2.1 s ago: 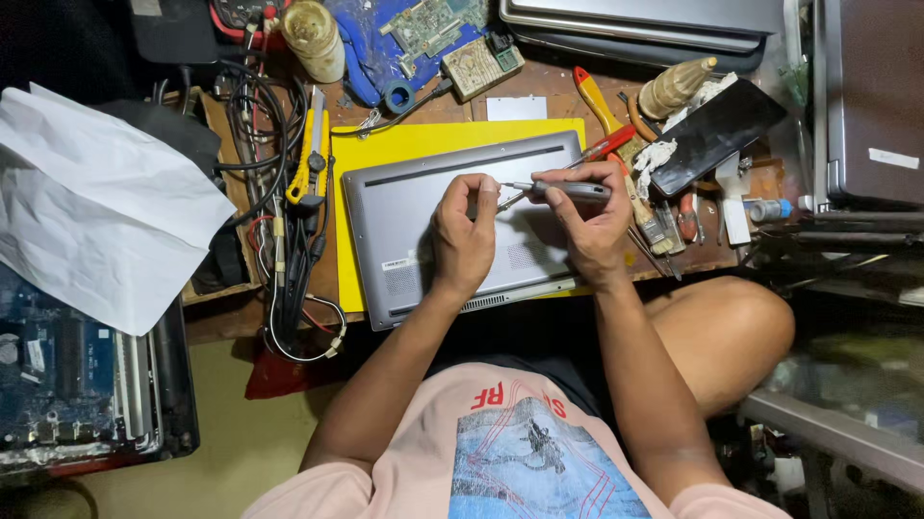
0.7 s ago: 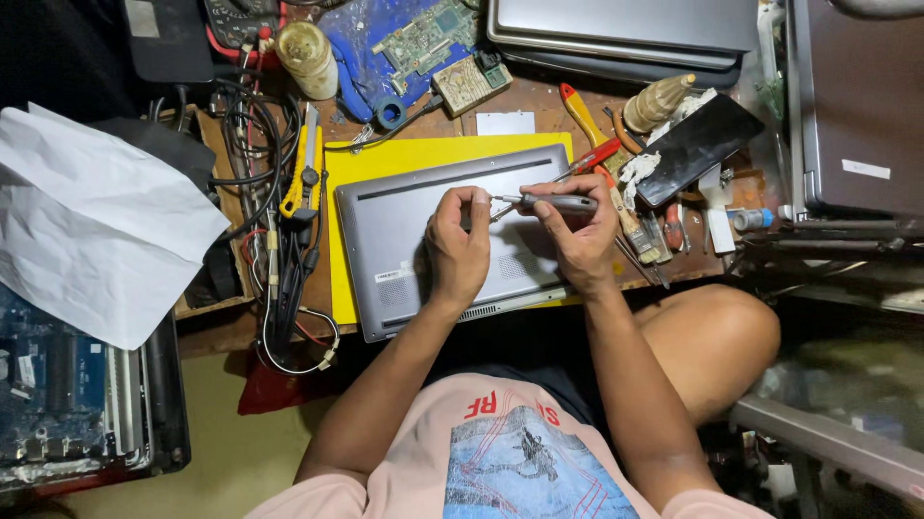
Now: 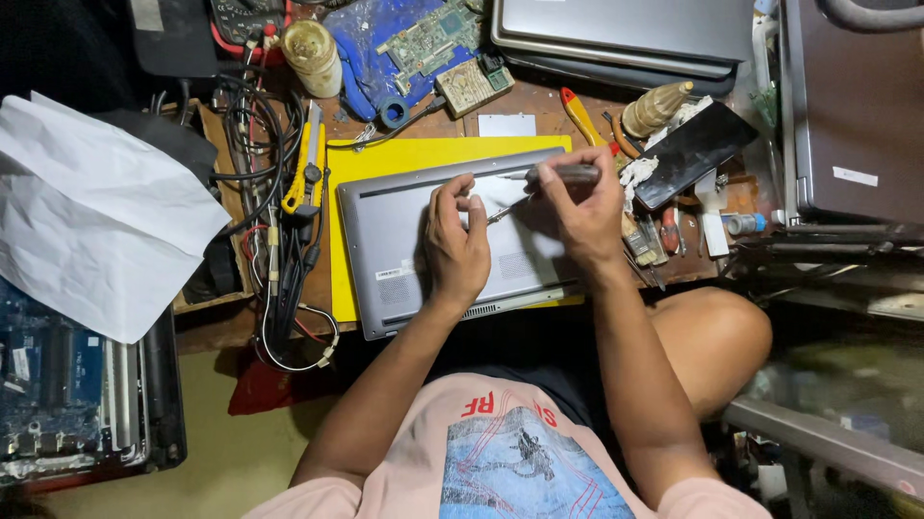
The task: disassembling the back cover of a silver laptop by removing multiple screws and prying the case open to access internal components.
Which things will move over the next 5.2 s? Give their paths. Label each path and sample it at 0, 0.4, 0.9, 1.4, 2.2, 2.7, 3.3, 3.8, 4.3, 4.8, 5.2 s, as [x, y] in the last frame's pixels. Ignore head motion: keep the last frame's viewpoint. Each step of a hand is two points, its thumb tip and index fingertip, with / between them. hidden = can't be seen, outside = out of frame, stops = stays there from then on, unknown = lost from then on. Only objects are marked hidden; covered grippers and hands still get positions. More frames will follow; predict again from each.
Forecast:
gray-handled precision screwdriver: [563, 173] [532, 129] [508, 130] [521, 166] [544, 188] [543, 195] [546, 154] [534, 156] [533, 161] [532, 182] [527, 189]
left hand: [472, 199]/[471, 181] [470, 206]/[470, 184] [472, 207]/[473, 186] [470, 199]/[474, 185] [476, 200]/[488, 204] [474, 199]/[486, 207] [465, 201]/[458, 172] [469, 203]/[464, 178] [467, 202]/[465, 180] [469, 199]/[476, 200] [466, 197]/[472, 204]
right hand: [538, 170]/[563, 164] [507, 139]/[535, 122] [492, 147]/[506, 121] [500, 175]/[517, 156] [530, 185]/[548, 176] [530, 191]/[550, 182] [530, 149]/[555, 139] [514, 155]/[542, 146] [507, 160]/[531, 148] [516, 184]/[534, 171] [511, 186]/[530, 176]

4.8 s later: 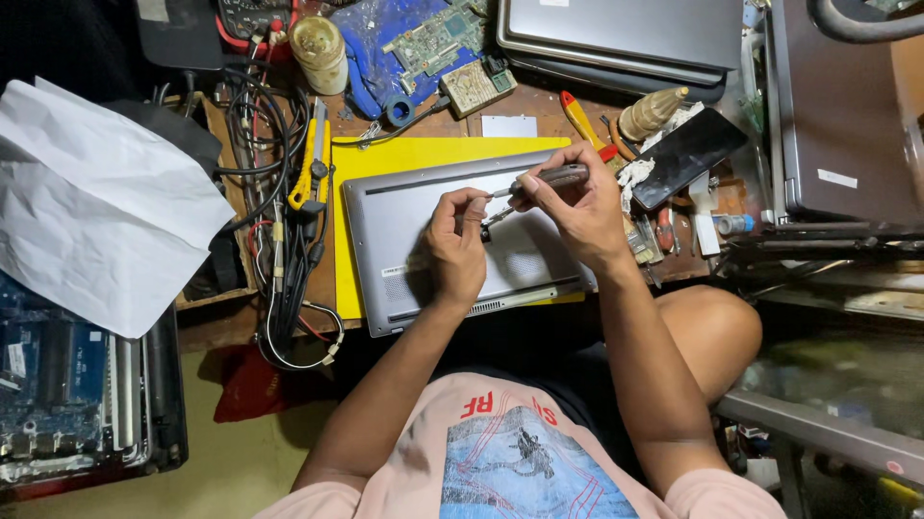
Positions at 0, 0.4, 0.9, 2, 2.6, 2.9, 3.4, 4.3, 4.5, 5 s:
gray-handled precision screwdriver: [543, 180] [538, 186] [539, 191] [531, 150] [519, 148] [529, 159] [542, 176] [542, 194] [515, 187] [444, 149]
left hand: [479, 197]/[484, 198] [475, 195]/[481, 202] [475, 196]/[480, 204] [481, 202]/[483, 188] [481, 201]/[483, 189] [472, 200]/[469, 178] [485, 200]/[486, 196] [506, 215]/[506, 217] [479, 208]/[467, 189] [403, 203]/[410, 174]
right hand: [528, 181]/[545, 169] [523, 183]/[541, 174] [523, 186]/[542, 176] [514, 147]/[538, 133] [498, 155]/[520, 133] [507, 157]/[532, 145] [526, 172]/[543, 163] [524, 197]/[547, 181] [491, 190]/[514, 177] [430, 156]/[449, 137]

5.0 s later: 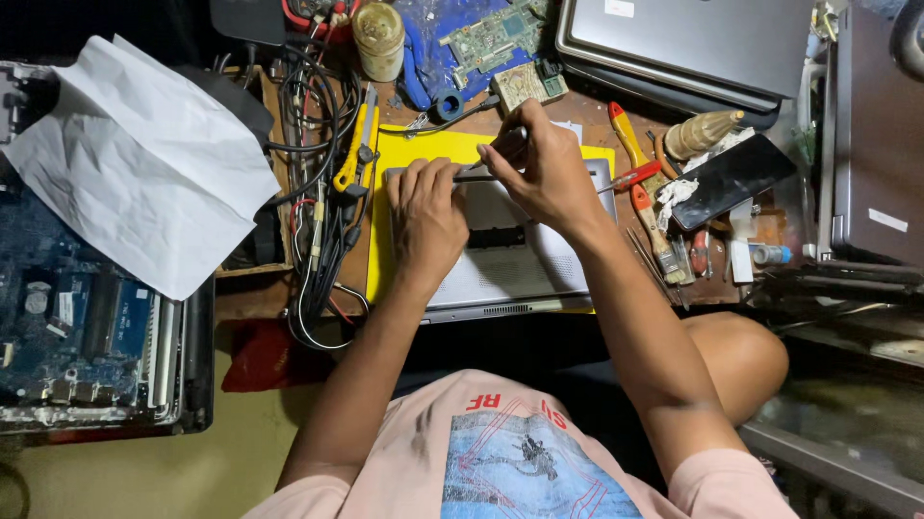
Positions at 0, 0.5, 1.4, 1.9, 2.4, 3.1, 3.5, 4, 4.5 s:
gray-handled precision screwdriver: [501, 148] [489, 148] [487, 151] [477, 152] [478, 152] [473, 156] [474, 159] [475, 152] [477, 161]
left hand: [446, 197]/[458, 170] [447, 202]/[458, 178] [464, 178]/[480, 165] [457, 149]/[471, 142] [470, 158]/[464, 167] [469, 150]/[469, 157] [470, 147]/[474, 165] [458, 148]/[467, 151] [459, 148]/[471, 161]
right hand: [486, 154]/[508, 138] [472, 165]/[484, 134] [477, 155]/[497, 129] [494, 149]/[492, 143] [496, 146]/[499, 162] [490, 150]/[497, 157] [475, 169]/[496, 176] [464, 155]/[486, 125] [495, 149]/[500, 161]

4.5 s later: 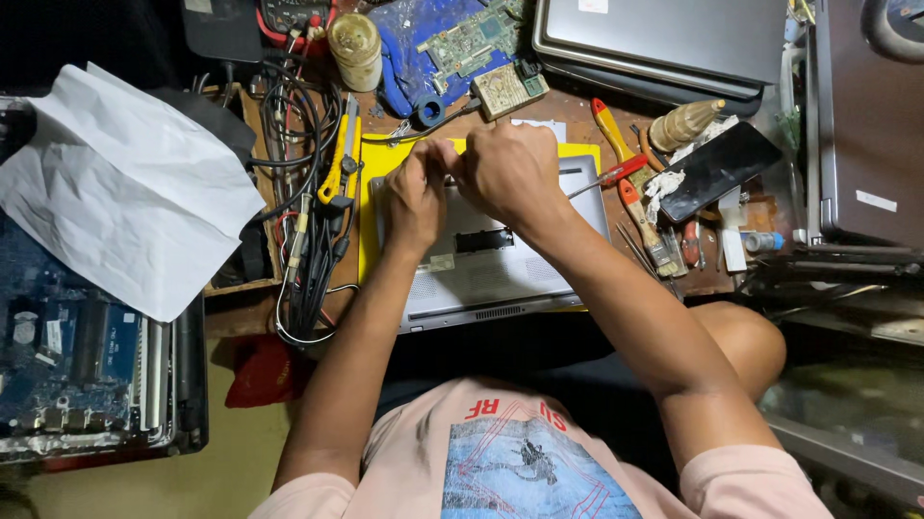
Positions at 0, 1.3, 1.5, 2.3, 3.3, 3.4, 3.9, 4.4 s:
gray-handled precision screwdriver: [456, 166] [458, 168] [460, 170] hidden [588, 198] [591, 197] stops
long red-handled screwdriver: [598, 182] [598, 182] [598, 182] [598, 182] [598, 182] [598, 182] [598, 182] [612, 194]
left hand: [439, 153]/[451, 165] [435, 152]/[445, 162] [439, 153]/[450, 168] [443, 137]/[462, 138] [482, 165]/[491, 160] [507, 188]/[510, 181] [535, 224]/[539, 221] [555, 229]/[548, 223]
right hand: [473, 153]/[479, 164] [472, 143]/[484, 159] [457, 163]/[478, 149] unknown

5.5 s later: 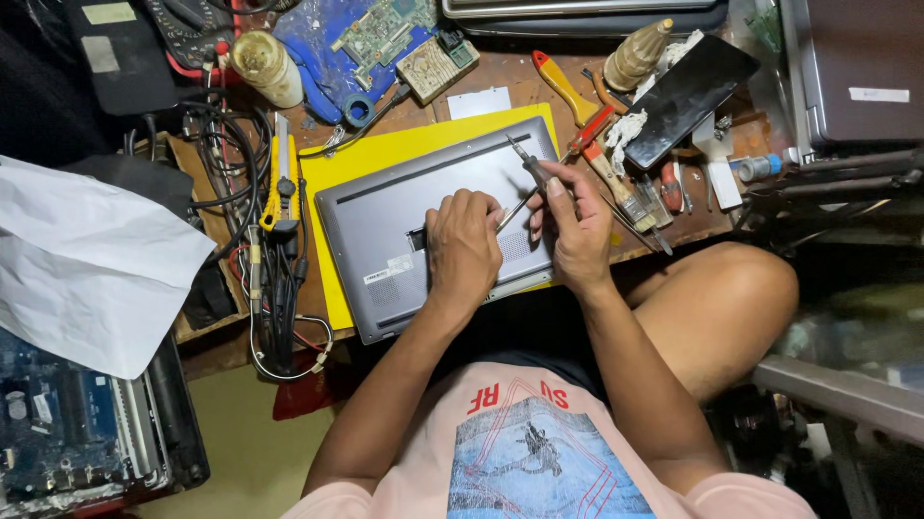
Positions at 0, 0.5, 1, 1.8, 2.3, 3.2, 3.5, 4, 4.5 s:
gray-handled precision screwdriver: [537, 172] [536, 172] [534, 200] [535, 200] [542, 168] [485, 125] [488, 132] [499, 137] [500, 130]
long red-handled screwdriver: [567, 157] [567, 158] [581, 132] stops
left hand: [503, 210]/[493, 216] [511, 211]/[499, 220] [472, 178]/[480, 185] [475, 169]/[483, 176] [449, 158]/[455, 147] [451, 161]/[451, 134] [452, 162]/[455, 155] [455, 163]/[450, 164] [446, 159]/[447, 137]
right hand: [553, 183]/[544, 163] [552, 184]/[543, 165] [531, 201]/[533, 182] [530, 199]/[530, 186] [541, 171]/[548, 155] [472, 132]/[495, 122] [480, 130]/[495, 132] [496, 136]/[499, 135] [493, 130]/[506, 120]

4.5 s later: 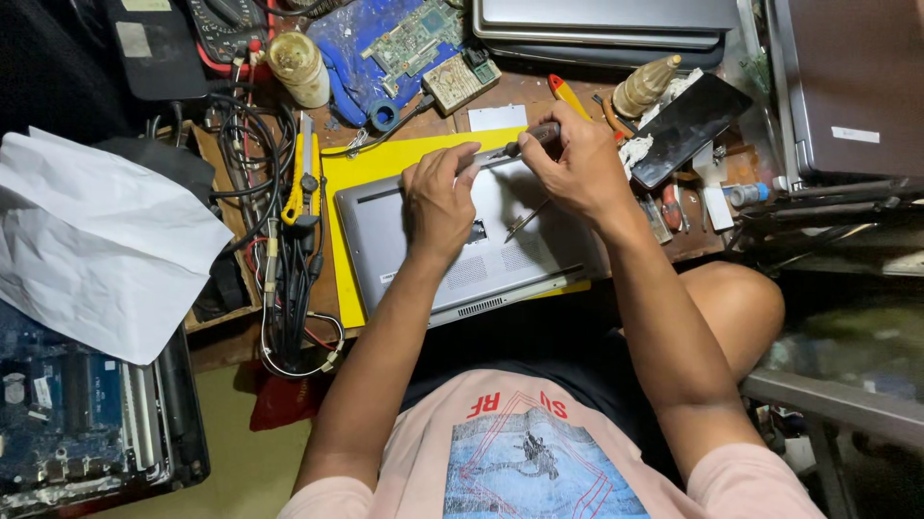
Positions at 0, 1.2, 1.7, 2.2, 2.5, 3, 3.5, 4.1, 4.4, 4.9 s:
gray-handled precision screwdriver: [528, 140] [500, 139] [497, 149] [496, 140] [492, 140] [493, 144] [500, 145] [495, 148] stops
left hand: [473, 165]/[475, 144] [462, 182]/[480, 153] [483, 155]/[488, 142] [487, 159]/[496, 124] [493, 152]/[495, 152] [487, 149]/[489, 141] [485, 150]/[492, 141] [465, 155]/[487, 124] [480, 141]/[486, 124] [472, 147]/[485, 131]
right hand: [523, 140]/[535, 131] [481, 113]/[523, 119] [499, 128]/[500, 124] [492, 136]/[513, 126] [485, 132]/[488, 106] [485, 114]/[521, 129] [481, 109]/[535, 135] [483, 114]/[518, 128] [487, 113]/[515, 113] [483, 111]/[525, 137]

